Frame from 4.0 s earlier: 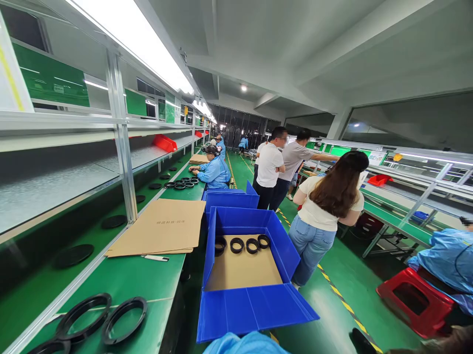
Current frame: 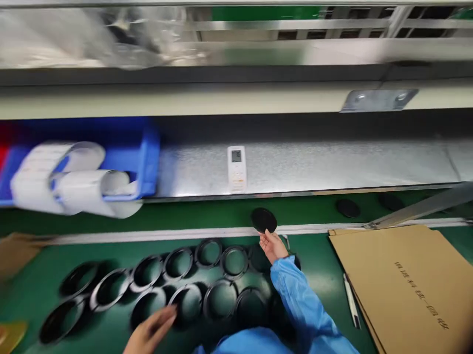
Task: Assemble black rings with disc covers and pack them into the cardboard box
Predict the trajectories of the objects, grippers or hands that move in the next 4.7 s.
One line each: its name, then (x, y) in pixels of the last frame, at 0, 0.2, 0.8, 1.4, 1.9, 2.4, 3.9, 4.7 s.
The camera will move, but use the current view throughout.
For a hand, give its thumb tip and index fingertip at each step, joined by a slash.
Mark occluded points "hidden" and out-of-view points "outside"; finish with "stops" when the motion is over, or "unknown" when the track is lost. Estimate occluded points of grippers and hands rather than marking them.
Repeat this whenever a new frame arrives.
black louvered disc cover: (264, 220) (191, 285) outside outside outside outside outside outside
left hand: (183, 310)/(185, 302) (174, 312)/(181, 277) outside outside outside outside outside outside
right hand: (264, 229)/(265, 233) (210, 293)/(213, 292) outside outside outside outside outside outside

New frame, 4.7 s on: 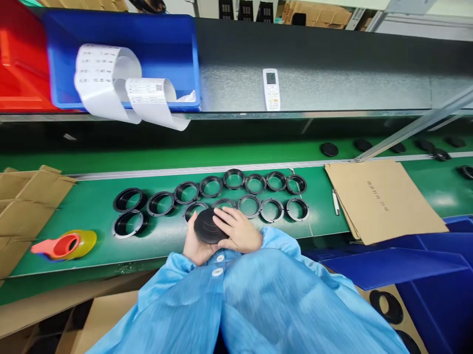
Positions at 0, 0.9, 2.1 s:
black louvered disc cover: (211, 225) (290, 202) (240, 220)
black plastic ring: (296, 208) (290, 205) (241, 221)
left hand: (201, 216)/(217, 217) (228, 211)/(235, 212) (221, 244)/(217, 235)
right hand: (214, 246)/(212, 221) (274, 213)/(289, 192) (240, 231)/(230, 205)

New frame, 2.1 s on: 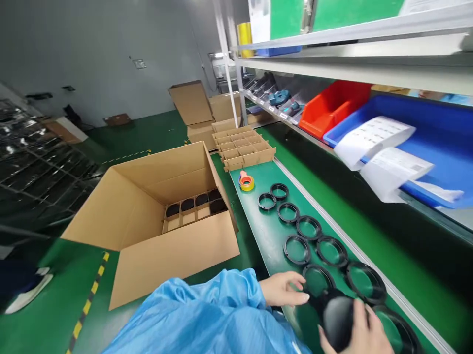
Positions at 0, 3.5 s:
left hand: (310, 306)/(307, 287) (271, 214)/(272, 206)
right hand: (324, 322)/(351, 295) (270, 292)/(273, 284)

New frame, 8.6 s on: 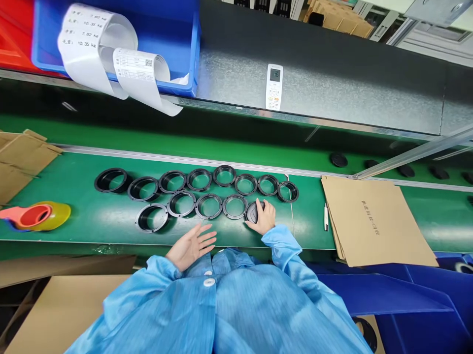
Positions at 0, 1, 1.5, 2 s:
black louvered disc cover: (255, 211) (172, 262) (79, 320) outside
black plastic ring: (254, 214) (176, 261) (91, 312) outside
left hand: (201, 224)/(211, 226) (200, 255)/(198, 248) (65, 342)/(86, 305) outside

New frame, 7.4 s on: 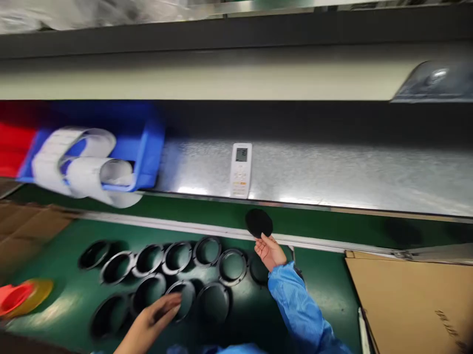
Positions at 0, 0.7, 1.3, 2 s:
black louvered disc cover: (259, 223) outside outside outside
right hand: (263, 234)/(264, 237) outside outside outside

